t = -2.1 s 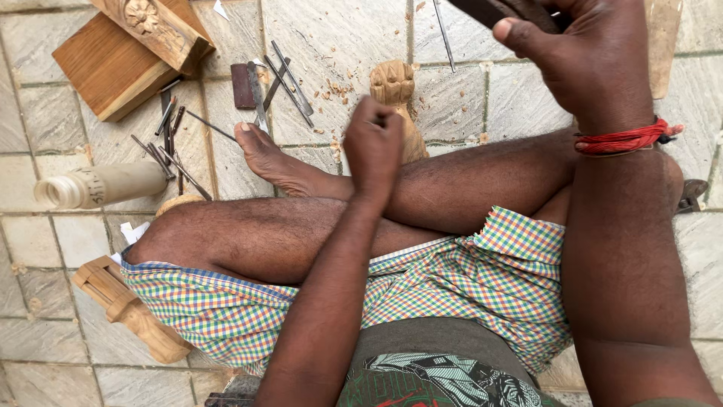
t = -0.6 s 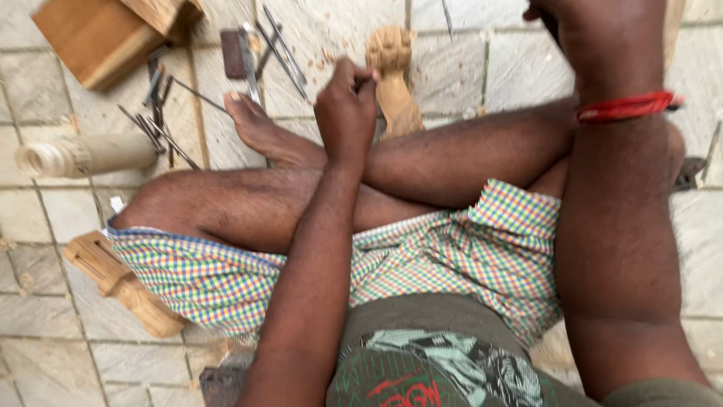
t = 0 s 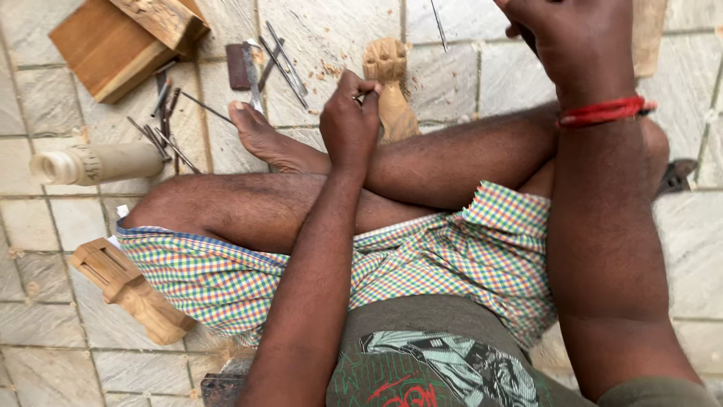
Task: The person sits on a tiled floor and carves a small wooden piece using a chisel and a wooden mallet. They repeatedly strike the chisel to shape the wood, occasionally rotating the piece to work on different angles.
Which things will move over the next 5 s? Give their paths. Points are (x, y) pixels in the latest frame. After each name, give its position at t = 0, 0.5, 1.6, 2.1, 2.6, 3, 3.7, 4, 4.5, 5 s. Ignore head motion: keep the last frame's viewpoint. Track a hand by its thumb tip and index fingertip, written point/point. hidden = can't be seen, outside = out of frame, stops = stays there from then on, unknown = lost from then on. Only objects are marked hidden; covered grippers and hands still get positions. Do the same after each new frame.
carved wooden paw-shaped leg: (391, 90) (391, 90) (391, 90) (391, 90) (391, 90) (391, 90) (391, 90) (403, 92) (386, 79) (371, 61)
dark flat wooden mallet: (526, 32) (532, 26) (520, 0) outside outside outside outside outside outside outside
short thin metal chisel: (364, 95) (368, 89) (384, 98) (379, 102) (372, 98) (380, 106) (337, 66) (325, 87) stops
left hand: (378, 90)/(368, 90) (385, 85)/(373, 88) (390, 94)/(380, 92) (390, 92)/(382, 95) (387, 90)/(376, 90) (390, 100)/(382, 99) (331, 71)/(327, 66) (410, 105)/(434, 88) (363, 103)/(344, 80) (400, 77)/(340, 93)
right hand: outside outside outside outside outside outside (508, 20)/outside (497, 18)/outside outside (459, 46)/(473, 14)

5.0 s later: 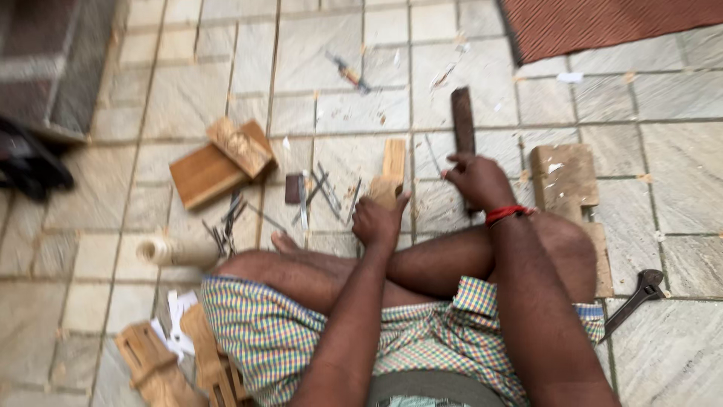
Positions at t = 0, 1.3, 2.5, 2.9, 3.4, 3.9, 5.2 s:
carved wooden paw-shaped leg: (387, 183) (387, 179) (401, 206) (406, 193) (398, 196) stops
long dark metal chisel: (328, 198) (328, 198) (328, 198) (328, 198) (328, 198) (328, 198) (376, 169)
left hand: (406, 192)/(365, 202) (395, 205)/(378, 195) (391, 236)/(376, 220) (401, 226)/(382, 222) (392, 237)/(379, 237) (317, 195)/(314, 196) (383, 178)/(381, 174)
right hand: (442, 172)/(450, 158) (402, 197)/(403, 189) (414, 210)/(411, 182) (417, 159)/(420, 138) (482, 139)/(484, 129) (465, 173)/(490, 150) (445, 137)/(451, 130)

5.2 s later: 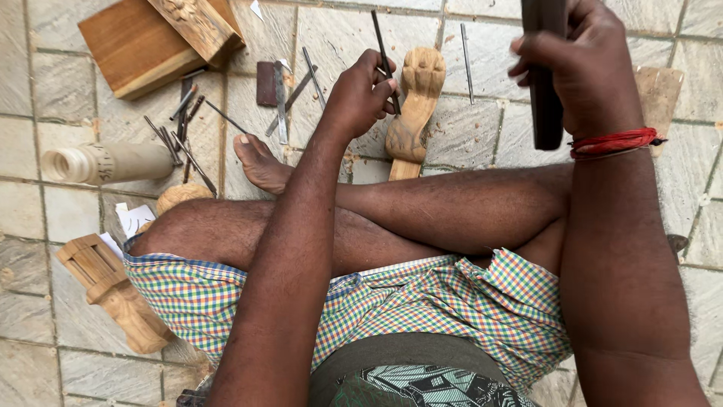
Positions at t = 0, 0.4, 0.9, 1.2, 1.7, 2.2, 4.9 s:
dark flat wooden mallet: (544, 57) (503, 56) (501, 58) (497, 59) (493, 59) (511, 47) hidden
long dark metal chisel: (385, 62) (392, 68) (395, 75) (402, 76) (402, 80) (403, 83) (395, 89)
left hand: (394, 79)/(390, 70) (399, 82)/(398, 70) (400, 83)/(402, 71) (404, 86)/(406, 75) (402, 87)/(404, 74) (403, 93)/(403, 82) (393, 99)/(389, 96)
right hand: (522, 32)/(533, 18) (479, 72)/(485, 30) (478, 78)/(483, 36) (470, 77)/(477, 37) (466, 75)/(474, 38) (483, 70)/(509, 55) unknown

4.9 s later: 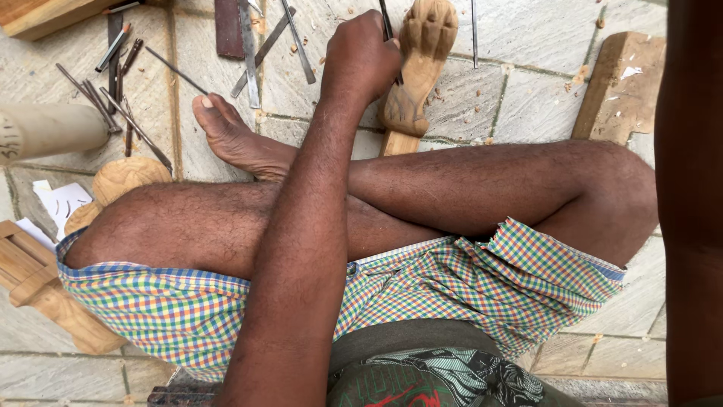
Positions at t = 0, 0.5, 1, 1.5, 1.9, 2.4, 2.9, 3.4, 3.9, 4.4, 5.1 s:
carved wooden paw-shaped leg: (416, 77) (416, 77) (416, 77) (397, 12) outside outside (388, 25) (412, 111) (429, 99) (437, 87) (434, 86)
dark flat wooden mallet: hidden hidden hidden (650, 231) (615, 214) (602, 205) (701, 310) stops
long dark metal chisel: (389, 34) (385, 35) outside hidden hidden hidden hidden (493, 62) stops
left hand: (386, 46)/(381, 42) (388, 40)/(375, 38) (397, 22)/(405, 17) (366, 59)/(401, 55) (378, 3)/outside outside (414, 55)/(370, 39) (421, 93)/(381, 103) (405, 147)/(395, 138) (427, 143)/(400, 122) (415, 41)/(379, 57)

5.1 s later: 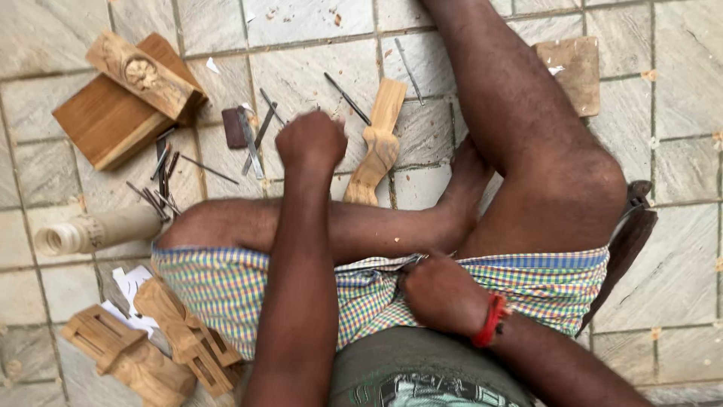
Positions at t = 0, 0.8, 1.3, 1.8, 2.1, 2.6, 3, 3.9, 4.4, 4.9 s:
carved wooden paw-shaped leg: (376, 145) (376, 145) (372, 145) (369, 172) stops
dark flat wooden mallet: (625, 254) (625, 254) hidden hidden hidden hidden hidden (551, 155) (506, 133) (485, 117)
long dark metal chisel: (347, 98) (347, 98) (347, 98) (307, 149) (301, 145) (298, 143) (351, 110) (358, 117) stops
left hand: (346, 120)/(328, 138) (359, 133)/(333, 138) (383, 172)/(355, 158) (339, 149)/(346, 155) (344, 153)/(345, 142) (358, 139)/(351, 141) (378, 127)/(378, 115) (380, 139)/(380, 128) stops
right hand: (413, 294)/(420, 291) (524, 244)/(538, 223) (542, 258)/(550, 245) outside (383, 46)/outside (384, 78)/(366, 22) (383, 81)/(371, 32) (518, 203)/(535, 145) (452, 143)/(471, 81) (442, 139)/(453, 80)

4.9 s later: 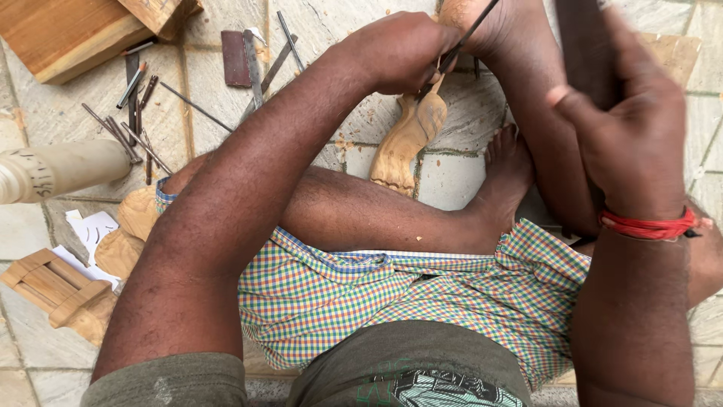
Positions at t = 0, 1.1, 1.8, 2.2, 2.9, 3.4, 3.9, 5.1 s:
dark flat wooden mallet: (590, 74) (568, 96) (574, 93) (585, 91) (542, 128) (535, 144) (615, 151) (589, 148)
long dark metal chisel: (461, 42) (458, 50) (464, 67) (462, 68) (460, 79) (458, 87) (353, 67) (392, 56)
flared-tip steel chisel: (291, 42) (291, 42) (291, 42) (291, 42) (291, 42) (291, 42) (291, 42) (366, 56)
left hand: (432, 66)/(440, 61) (484, 29)/(473, 30) (491, 44)/(485, 48) (494, 49)/(488, 56) (493, 56)/(485, 72) (486, 66)/(484, 78) (353, 67)/(354, 64) (394, 78)/(385, 66)
right hand: (547, 91)/(593, 13) (540, 111)/(582, 43) (543, 112)/(595, 54) (541, 120)/(611, 62) (519, 143)/(591, 82) (518, 162)/(568, 117) (629, 142)/(616, 133) (582, 201)/(588, 153)

